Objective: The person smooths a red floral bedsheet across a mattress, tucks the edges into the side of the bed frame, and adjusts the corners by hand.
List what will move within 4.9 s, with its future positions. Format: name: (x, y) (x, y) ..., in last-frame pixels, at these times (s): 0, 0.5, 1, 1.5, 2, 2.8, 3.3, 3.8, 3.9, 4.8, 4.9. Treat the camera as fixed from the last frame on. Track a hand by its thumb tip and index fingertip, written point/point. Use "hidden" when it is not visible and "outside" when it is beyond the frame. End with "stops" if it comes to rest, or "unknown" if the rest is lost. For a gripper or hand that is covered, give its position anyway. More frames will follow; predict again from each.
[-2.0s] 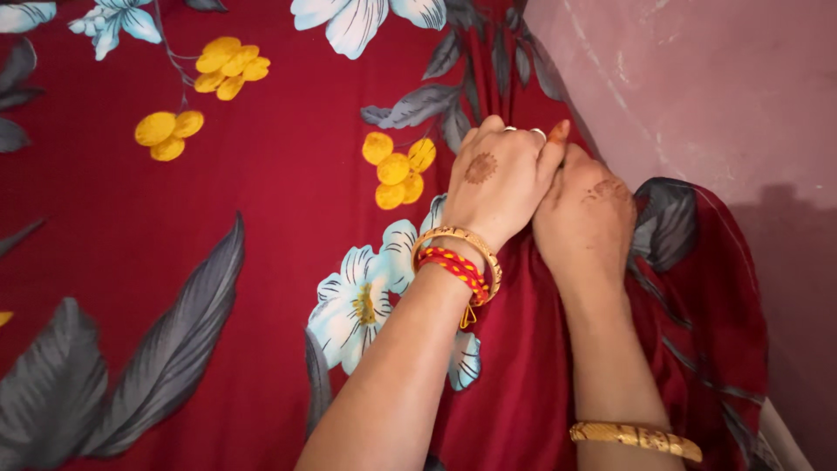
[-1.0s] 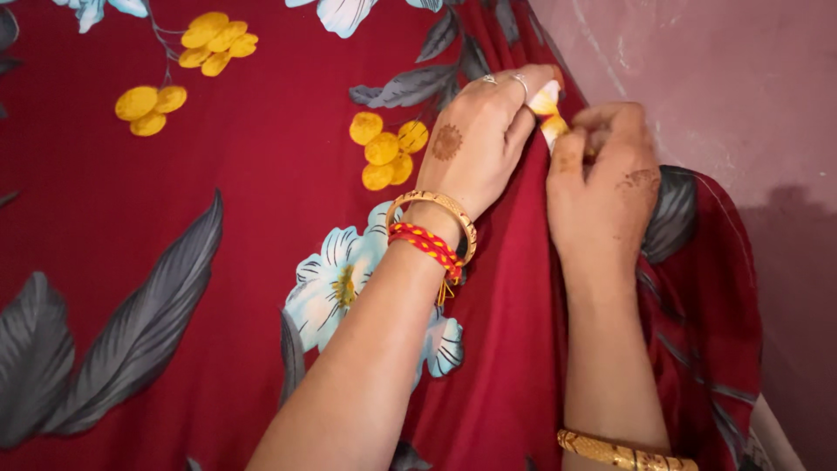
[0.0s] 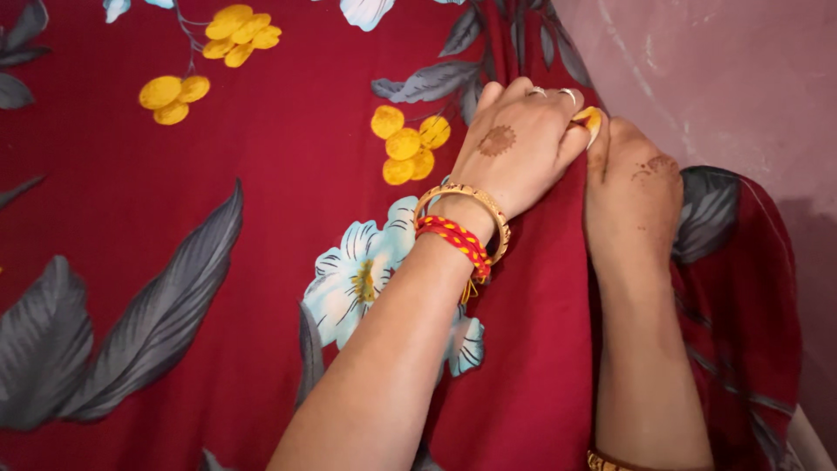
left hand: (579, 129)/(563, 133) (578, 120)/(565, 137) (575, 104)/(561, 117) (571, 88)/(579, 47) (593, 164)/(618, 136) (604, 153)/(600, 145) (599, 147)/(587, 164) (594, 143)/(581, 154) (593, 140)/(579, 151) (592, 147)/(604, 137) (593, 143)/(605, 129)
right hand: (601, 122)/(603, 146) (598, 123)/(600, 135) (591, 180)/(611, 137) (640, 139)/(638, 153) (644, 136)/(636, 147) (629, 118)/(618, 140) (624, 120)/(618, 147) (605, 177)/(605, 141) (608, 168)/(616, 146) (644, 133)/(638, 141) (647, 127)/(639, 136)

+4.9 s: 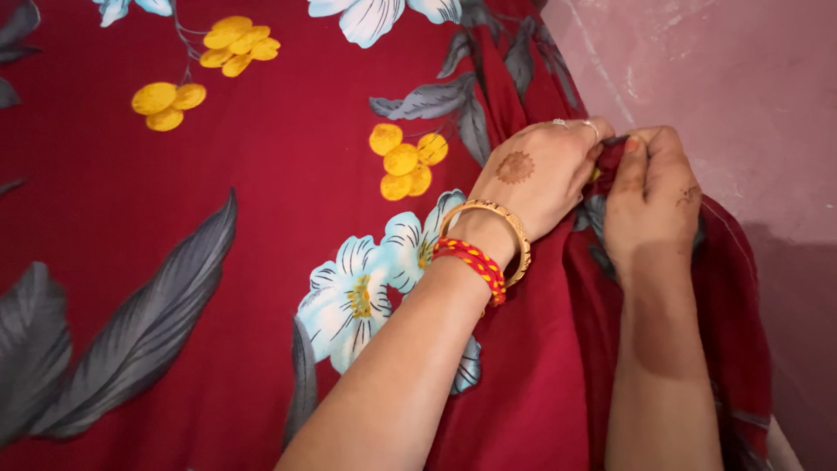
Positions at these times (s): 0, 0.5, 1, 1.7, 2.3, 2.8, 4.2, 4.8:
left hand: (587, 155)/(598, 141) (573, 148)/(581, 127) (611, 191)/(626, 132) (605, 175)/(604, 142) (595, 158)/(587, 142) (613, 189)/(645, 131) (611, 134)/(600, 125) (554, 161)/(576, 135)
right hand: (637, 140)/(629, 148) (626, 197)/(638, 174) (666, 164)/(663, 161) (656, 153)/(641, 143) (623, 221)/(640, 170) (659, 170)/(662, 165) (596, 153)/(598, 145) (611, 156)/(605, 143)

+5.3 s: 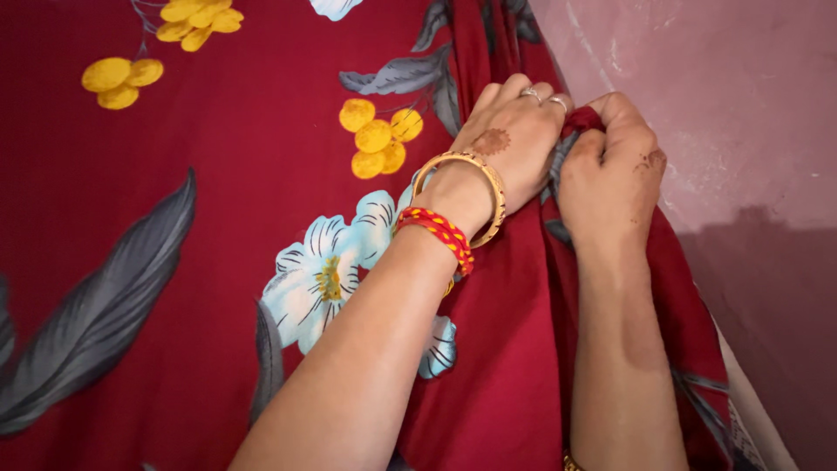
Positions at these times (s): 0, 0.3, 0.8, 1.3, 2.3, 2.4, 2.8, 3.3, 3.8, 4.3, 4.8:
red floral bedsheet: (313, 204) (313, 205) (313, 207) (311, 207) (302, 202) (303, 202) (302, 202) (302, 207) (299, 216) (306, 207) (296, 212)
left hand: (541, 141)/(560, 112) (549, 136)/(547, 135) (548, 122)/(549, 124) (529, 142)/(517, 86) (508, 37)/(507, 26) (498, 38)/(498, 30) (505, 49)/(502, 44) (506, 56)/(500, 47) (482, 90)/(462, 56) (480, 125)/(471, 65) (470, 99)/(444, 88)
right hand: (602, 136)/(581, 128) (595, 132)/(586, 120) (552, 153)/(546, 108) (600, 120)/(600, 88) (570, 107)/(559, 98) (567, 105)/(558, 96) (554, 106)/(547, 98) (501, 138)/(511, 85) (519, 92)/(526, 80) (516, 59)/(522, 91) (519, 53)/(529, 96)

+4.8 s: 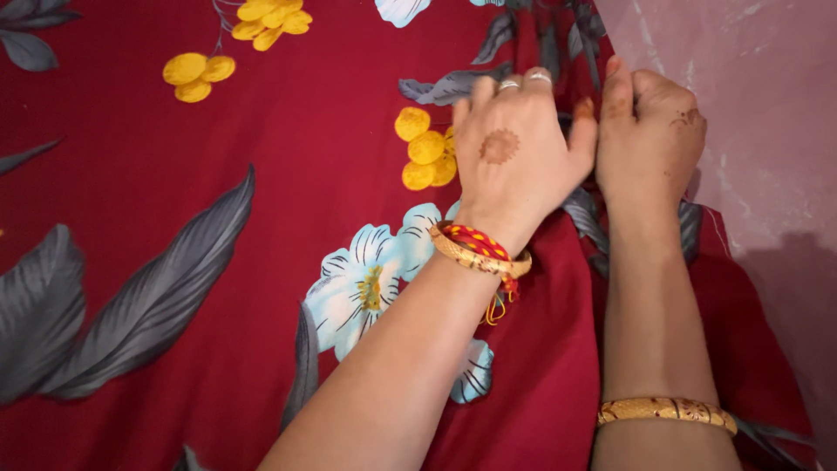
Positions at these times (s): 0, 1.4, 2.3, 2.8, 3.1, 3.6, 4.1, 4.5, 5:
red floral bedsheet: (368, 211) (370, 206) (368, 202) (371, 202) (375, 198) (376, 192) (365, 194) (361, 187) (357, 181)
left hand: (568, 112)/(540, 98) (579, 53)/(557, 63) (586, 55)/(570, 54) (593, 46)/(576, 47) (587, 62)/(560, 47) (578, 67)/(567, 51) (602, 29)/(579, 17) (581, 16)/outside (570, 4)/(567, 7)
right hand: (622, 69)/(625, 115) (625, 74)/(631, 69) (582, 78)/(595, 70) (590, 83)/(594, 69) (654, 70)/(650, 62) (585, 121)/(604, 86) (628, 39)/(626, 63) (606, 47)/(608, 78) (592, 66)/(603, 86)

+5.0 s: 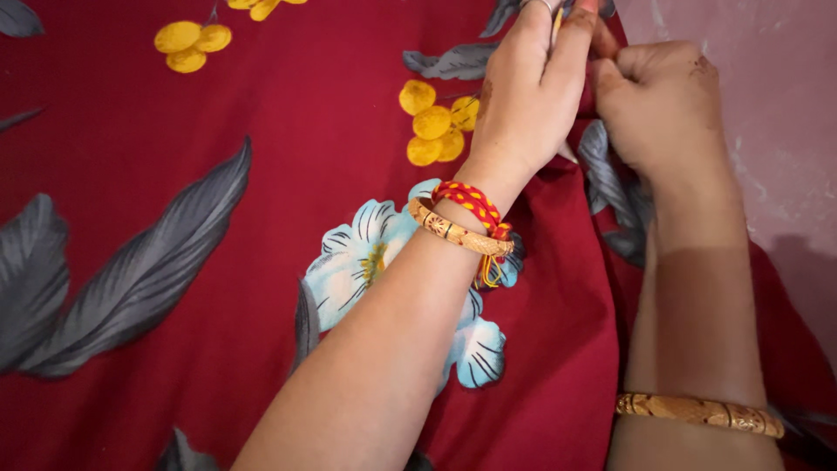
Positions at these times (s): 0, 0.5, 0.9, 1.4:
red floral bedsheet: (366, 184) (373, 182) (377, 192) (381, 212)
left hand: (580, 9)/(576, 13) outside (574, 4)/(574, 19) (588, 22)/(584, 47)
right hand: (602, 71)/(612, 91) (590, 96)/(589, 45) (566, 93)/(570, 23) (572, 102)/(591, 43)

